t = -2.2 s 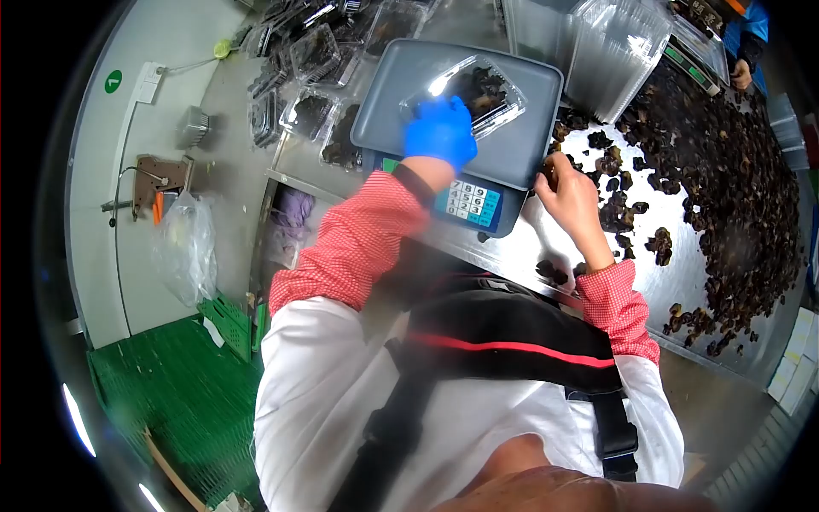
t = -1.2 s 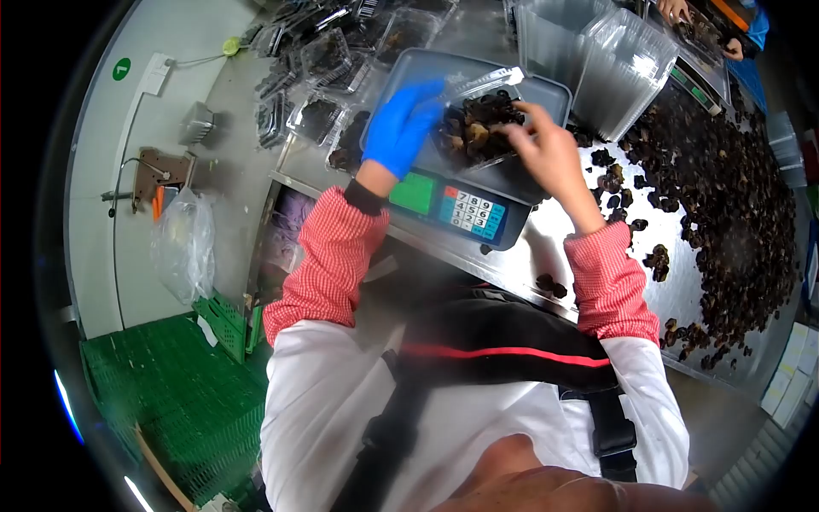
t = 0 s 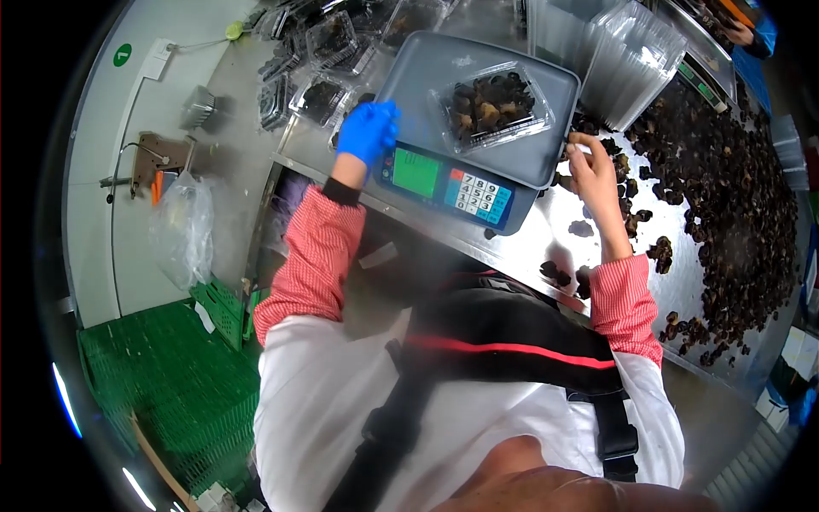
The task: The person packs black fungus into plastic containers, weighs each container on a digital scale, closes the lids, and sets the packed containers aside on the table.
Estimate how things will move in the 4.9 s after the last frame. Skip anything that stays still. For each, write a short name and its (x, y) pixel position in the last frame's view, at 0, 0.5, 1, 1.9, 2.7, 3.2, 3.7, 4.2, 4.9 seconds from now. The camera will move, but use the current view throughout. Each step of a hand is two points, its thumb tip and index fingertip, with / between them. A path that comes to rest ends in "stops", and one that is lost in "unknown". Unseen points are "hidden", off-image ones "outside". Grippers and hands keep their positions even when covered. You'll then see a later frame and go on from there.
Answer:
clear plastic clamshell container: (494, 106) (502, 114) outside hidden hidden hidden hidden hidden hidden
clear plastic clamshell container: hidden hidden (644, 34) (490, 106) (550, 137) stops
handful of black fungus: (493, 104) (500, 111) outside hidden hidden hidden hidden hidden hidden
left hand: (395, 103)/(401, 112) (457, 102)/(451, 103) (302, 13)/(321, 15) (511, 213)/(513, 209) (533, 185)/(519, 182) (533, 188)/(530, 185) (363, 45)/(349, 34) (380, 49)/(389, 70) (428, 73)/(429, 67)
right hand: (568, 147)/(568, 141) (596, 118)/(597, 110) (636, 59)/(645, 64) (539, 168)/(553, 145) (619, 192)/(633, 178) (577, 129)/(578, 121) (648, 234)/(663, 221) (664, 272)/(668, 266) (675, 227)/(676, 228)

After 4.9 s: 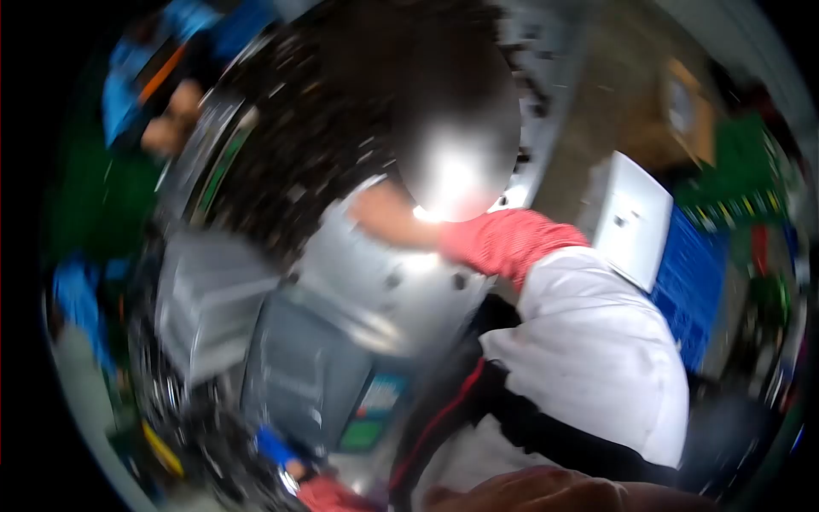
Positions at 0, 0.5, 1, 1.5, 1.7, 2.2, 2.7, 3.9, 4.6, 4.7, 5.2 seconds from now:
handful of black fungus: hidden hidden hidden hidden hidden hidden (413, 157) (278, 360) (284, 369) stops
left hand: (264, 429)/(259, 425) (427, 250)/(424, 219) (500, 277)/(503, 259) (463, 258)/(460, 231) (456, 257)/(451, 231) (428, 212)/(407, 181) (419, 177)/(392, 144) (292, 394)/(243, 382) (315, 471)/(308, 456) (316, 468)/(312, 452) (301, 468)/(302, 449)
right hand: (362, 223)/(365, 220) (483, 245)/(491, 236) (518, 278)/(519, 278) (474, 127)/(476, 96) (443, 90)/(453, 61) (448, 166)/(433, 120) (429, 160)/(412, 129) (288, 369)/(243, 366) (327, 295)/(302, 279) (315, 333)/(290, 318) (283, 280)/(275, 267)

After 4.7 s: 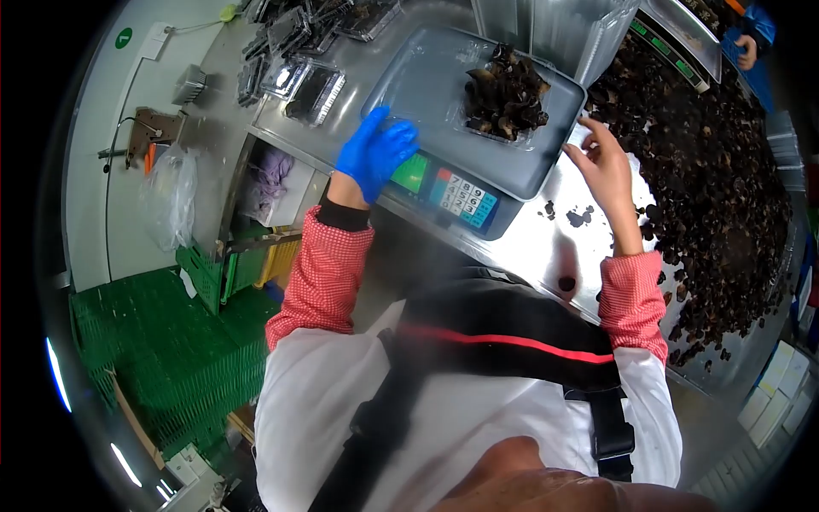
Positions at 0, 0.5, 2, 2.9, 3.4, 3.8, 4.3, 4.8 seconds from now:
clear plastic clamshell container: (471, 96) (471, 96) outside hidden hidden hidden hidden hidden
clear plastic clamshell container: hidden hidden outside (588, 4) (468, 98) stops
handful of black fungus: (505, 95) (505, 95) outside hidden hidden hidden hidden hidden
left hand: (374, 116)/(391, 112) (365, 95)/(385, 96) (313, 1)/(335, 1) (450, 125)/(470, 124) (533, 224)/(537, 240) (612, 241)/(609, 247) (639, 246)/(635, 250) (625, 251)/(663, 216)
right hand: (567, 148)/(581, 122) (620, 128)/(627, 119) (566, 6)/outside (574, 7)/(584, 18) (506, 152)/(517, 129) (701, 219)/(728, 220) (648, 236)/(669, 215) (644, 289)/(682, 266)

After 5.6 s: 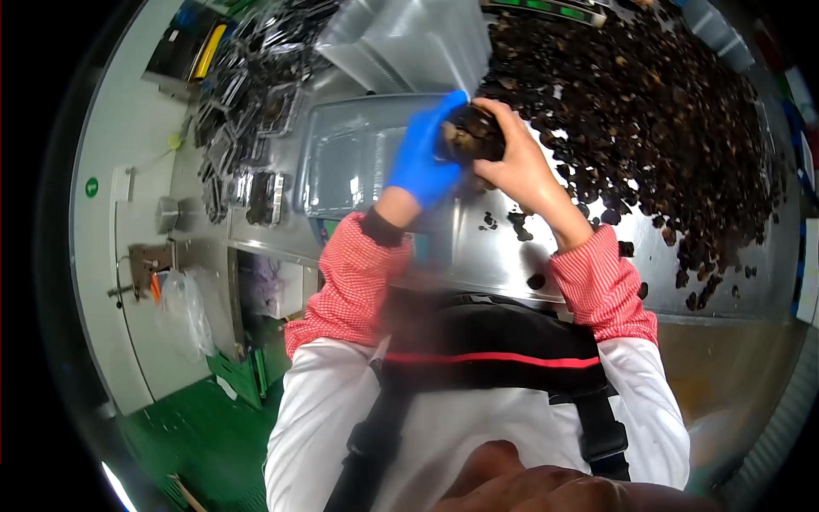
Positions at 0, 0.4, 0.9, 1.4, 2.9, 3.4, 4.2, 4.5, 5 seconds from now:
clear plastic clamshell container: (371, 160) (371, 160) (371, 160) (371, 160) (383, 151) (380, 158) (367, 155) (235, 88) hidden
clear plastic clamshell container: hidden hidden hidden hidden hidden hidden hidden (434, 4) (447, 19)
handful of black fungus: (471, 136) (400, 152) (396, 161) (396, 161) (381, 149) (380, 155) (366, 149) (234, 87) hidden
left hand: (466, 164)/(461, 102) (380, 177)/(363, 124) (340, 196)/(322, 161) (298, 213)/(302, 198) (375, 202)/(370, 204) (339, 201)/(345, 207) (335, 162)/(336, 165) (225, 115)/(237, 111) (268, 147)/(286, 132)
right hand: (484, 161)/(481, 103) (411, 173)/(391, 114) (429, 140)/(424, 126) (465, 182)/(476, 133) (433, 131)/(441, 140) (440, 132)/(451, 130) (414, 73)/(414, 56) (402, 31)/(420, 22) (420, 23)/(426, 15)

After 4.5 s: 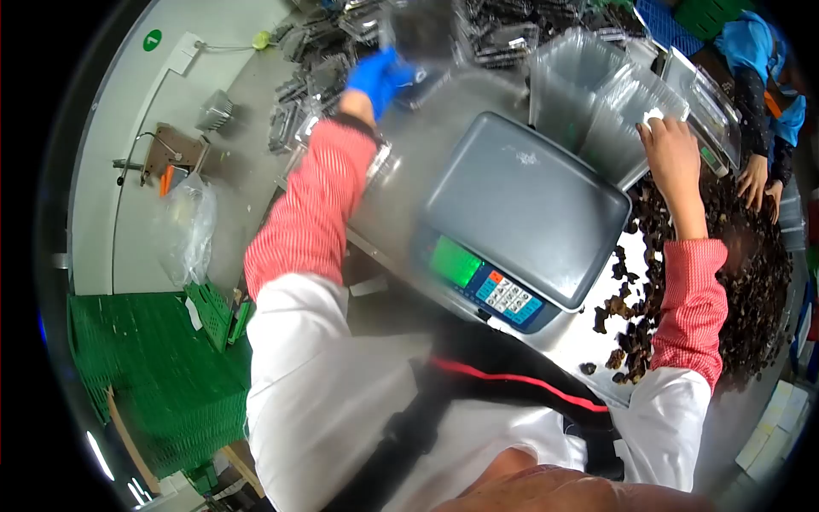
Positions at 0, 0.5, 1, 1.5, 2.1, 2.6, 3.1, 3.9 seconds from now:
clear plastic clamshell container: (646, 100) (640, 115) (529, 196) (525, 202) stops
handful of black fungus: hidden hidden hidden hidden (661, 295) (651, 246) (577, 229) (566, 232)
left hand: (387, 52)/(399, 55) (455, 135)/(473, 128) (571, 342)/(573, 344) (664, 320)/(672, 278) (657, 307)/(673, 278) (647, 276)/(671, 225) (561, 249)/(581, 199) (464, 218)/(462, 199)
right hand: (641, 126)/(656, 129) (648, 124)/(651, 116) (564, 285)/(587, 263) (684, 370)/(713, 361) (660, 305)/(673, 288) (641, 267)/(665, 233) (581, 256)/(611, 203) (629, 243)/(622, 233)

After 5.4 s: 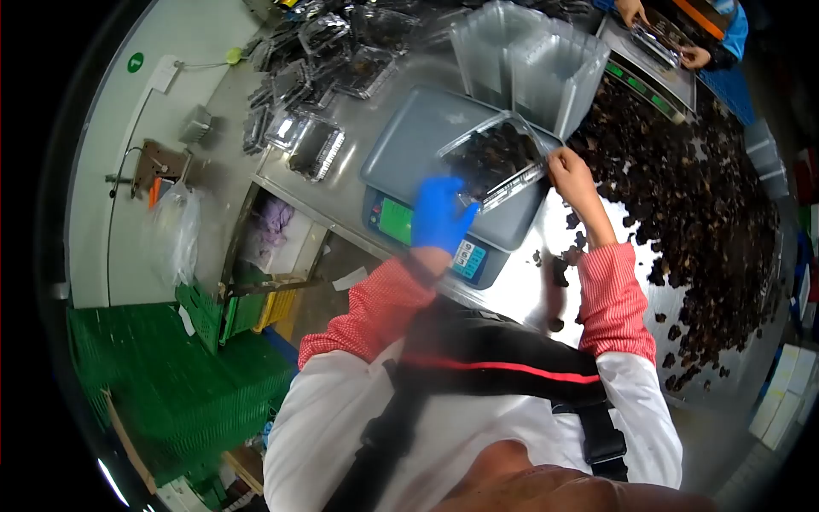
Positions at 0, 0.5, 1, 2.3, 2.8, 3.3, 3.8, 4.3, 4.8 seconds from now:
clear plastic clamshell container: (494, 160) (459, 129) (312, 31) hidden hidden hidden hidden hidden hidden
clear plastic clamshell container: hidden hidden (566, 50) (459, 157) stops
handful of black fungus: (494, 156) (451, 125) (303, 32) hidden hidden hidden hidden hidden hidden
handful of black fungus: hidden hidden hidden hidden (631, 260) (633, 248) (628, 218) (495, 158) (482, 160)
left hand: (472, 200)/(460, 189) (405, 162)/(417, 167) (297, 59)/(318, 58) (586, 253)/(589, 253) (618, 245)/(618, 234) (611, 255)/(638, 217) (610, 231)/(638, 190) (481, 179)/(486, 123) (413, 161)/(413, 143)
right hand: (551, 157)/(551, 162) (508, 140)/(511, 152) (554, 75)/(566, 74) (678, 176)/(699, 169) (628, 267)/(646, 237) (626, 271)/(654, 243) (616, 242)/(641, 206) (503, 177)/(507, 135) (587, 205)/(593, 178)

